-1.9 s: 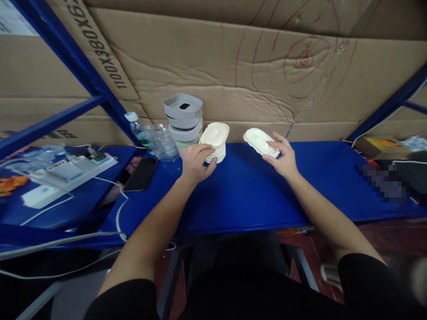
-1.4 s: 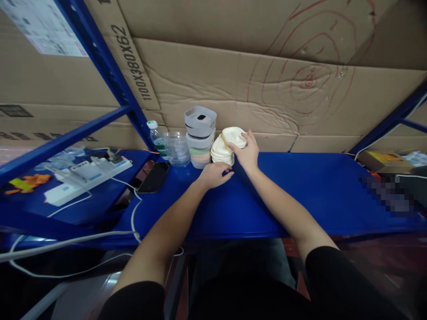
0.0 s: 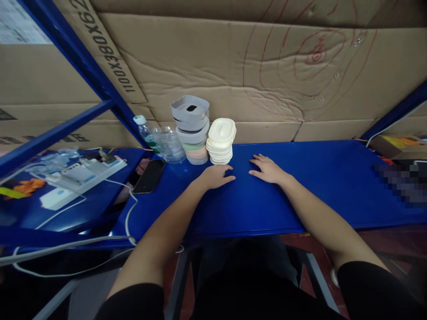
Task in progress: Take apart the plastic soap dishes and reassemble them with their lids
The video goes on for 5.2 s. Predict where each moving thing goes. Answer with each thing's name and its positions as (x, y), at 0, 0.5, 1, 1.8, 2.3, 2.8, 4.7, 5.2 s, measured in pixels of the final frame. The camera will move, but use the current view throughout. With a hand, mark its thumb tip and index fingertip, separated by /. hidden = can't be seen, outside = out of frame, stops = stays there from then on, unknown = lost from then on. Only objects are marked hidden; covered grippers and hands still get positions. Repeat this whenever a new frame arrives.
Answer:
cream soap dish base: (222, 130) (222, 130) (222, 130) (222, 132) (228, 130) (232, 141) (255, 182) (255, 182)
grey slotted soap tray: (190, 108) (190, 108) (190, 108) (190, 108) (190, 108) (190, 108) (198, 79) (248, 158)
left hand: (234, 178)/(232, 171) (233, 178)/(232, 170) (231, 165)/(231, 160) (224, 150)/(221, 139) (220, 149)/(221, 145) (219, 155)/(221, 156) (190, 127)/(191, 121) (230, 150)/(233, 162)
right hand: (248, 173)/(249, 160) (248, 173)/(249, 160) (248, 173)/(249, 161) (248, 173)/(249, 160) (248, 173)/(248, 160) (260, 151)/(251, 147) (257, 160)/(256, 145) (263, 152)/(268, 157)

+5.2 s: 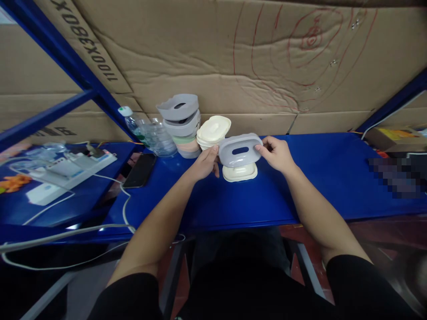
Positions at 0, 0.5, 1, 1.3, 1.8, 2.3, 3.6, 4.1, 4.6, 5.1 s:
grey slotted soap tray: (240, 150) (240, 161) (239, 164) (239, 164) (240, 165) (242, 168) (237, 170) stops
clear plastic lid: hidden hidden hidden hidden hidden hidden hidden (150, 129) (146, 121) (110, 101)
left hand: (220, 143)/(225, 155) (231, 163)/(231, 164) (228, 162)/(228, 163) (228, 162)/(229, 164) (228, 164)/(228, 165) (230, 166)/(227, 160) (169, 131)/(168, 126) (157, 121)/(150, 119) (144, 116)/(139, 117) (96, 126)/(111, 130)
right hand: (254, 144)/(260, 149) (252, 154)/(259, 164) (251, 159)/(256, 166) (253, 158)/(257, 165) (252, 158)/(256, 166) (253, 161)/(261, 171) (248, 163)/(254, 169) stops

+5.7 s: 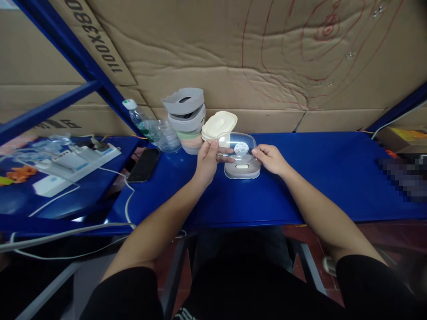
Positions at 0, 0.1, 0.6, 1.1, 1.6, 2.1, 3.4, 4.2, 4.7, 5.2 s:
grey slotted soap tray: (242, 168) (242, 168) (242, 168) (242, 168) (242, 168) (273, 146) (346, 145) stops
clear plastic lid: (238, 148) (239, 150) (242, 156) (242, 162) (242, 164) (273, 143) (346, 141) stops
cream soap dish base: (220, 124) (220, 124) (220, 124) (220, 124) (220, 124) (220, 124) (220, 126) (254, 145) (243, 169) (242, 172)
left hand: (217, 138)/(218, 147) (218, 138)/(220, 149) (225, 151)/(224, 164) (229, 155)/(222, 166) (230, 155)/(222, 166) (230, 157)/(221, 170) (216, 144)/(215, 137) (232, 161)/(231, 158) (227, 163)/(226, 164) (190, 124)/(177, 113)
right hand: (251, 150)/(257, 160) (253, 147)/(258, 160) (255, 144)/(265, 161) (248, 154)/(264, 168) (248, 158)/(259, 160) (272, 151)/(275, 143) (262, 150)/(263, 140) (268, 143)/(269, 133) (253, 166)/(265, 172) (250, 166)/(264, 174)

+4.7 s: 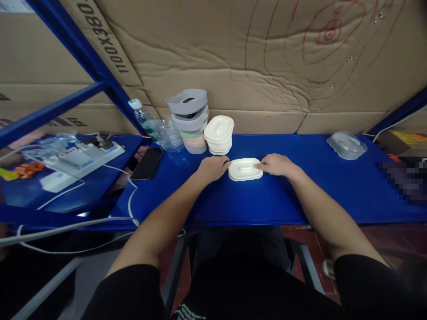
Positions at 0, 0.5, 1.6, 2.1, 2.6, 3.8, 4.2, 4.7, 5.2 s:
grey slotted soap tray: (188, 100) (188, 100) (176, 69) (254, 144) (244, 153) (242, 169) stops
clear plastic lid: hidden hidden hidden hidden hidden hidden (162, 131) (159, 125) (138, 107)
left hand: (229, 162)/(228, 163) (194, 123)/(181, 112) (181, 109)/(179, 107) (226, 145)/(232, 156) (235, 154)/(231, 144) (186, 129)/(184, 129) (168, 127)/(158, 120) (160, 124)/(156, 127) (131, 114)/(134, 122)
right hand: (255, 166)/(267, 173) (251, 166)/(265, 174) (252, 164)/(262, 169) (265, 149)/(267, 139) (253, 155)/(265, 164) (249, 166)/(265, 175) stops

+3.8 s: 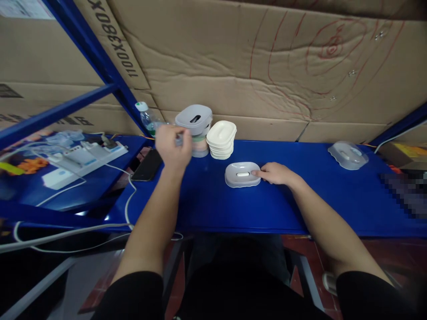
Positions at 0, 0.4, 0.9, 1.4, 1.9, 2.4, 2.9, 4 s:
clear plastic lid: hidden (165, 135) (163, 128) (143, 111) (238, 143) (245, 146) (245, 162) (242, 171)
left hand: (189, 134)/(187, 133) (172, 131)/(163, 123) (164, 128)/(160, 130) (137, 117)/(139, 125) (215, 143)/(214, 152) (223, 145)/(223, 146) (232, 161)/(231, 151) (239, 170)/(229, 170)
right hand: (249, 172)/(265, 182) (250, 173)/(265, 181) (250, 173)/(263, 181) (249, 173)/(264, 180) (261, 156)/(257, 152) (262, 151)/(257, 152) (258, 158)/(264, 171) (254, 166)/(261, 169)

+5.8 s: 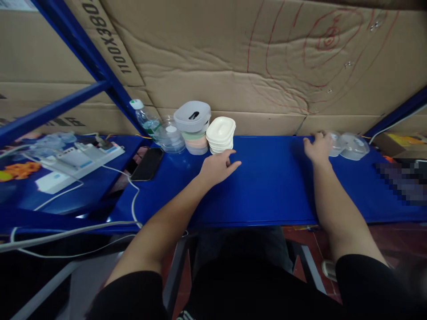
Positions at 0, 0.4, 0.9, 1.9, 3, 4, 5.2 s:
cream soap dish base: (221, 129) (221, 130) (249, 145) (243, 177) (243, 177) hidden hidden
grey slotted soap tray: (193, 115) (193, 115) (193, 115) (192, 115) (241, 170) stops
left hand: (237, 162)/(233, 152) (220, 146)/(219, 138) (236, 164)/(237, 161) (195, 132)/(178, 119) (226, 181)/(232, 168) (174, 133)/(165, 129) unknown
right hand: (305, 139)/(311, 134) (267, 152)/(268, 144) (274, 135)/(269, 143) (253, 169)/(267, 173) (253, 168)/(264, 176) (251, 171)/(264, 174) (252, 171)/(265, 173)

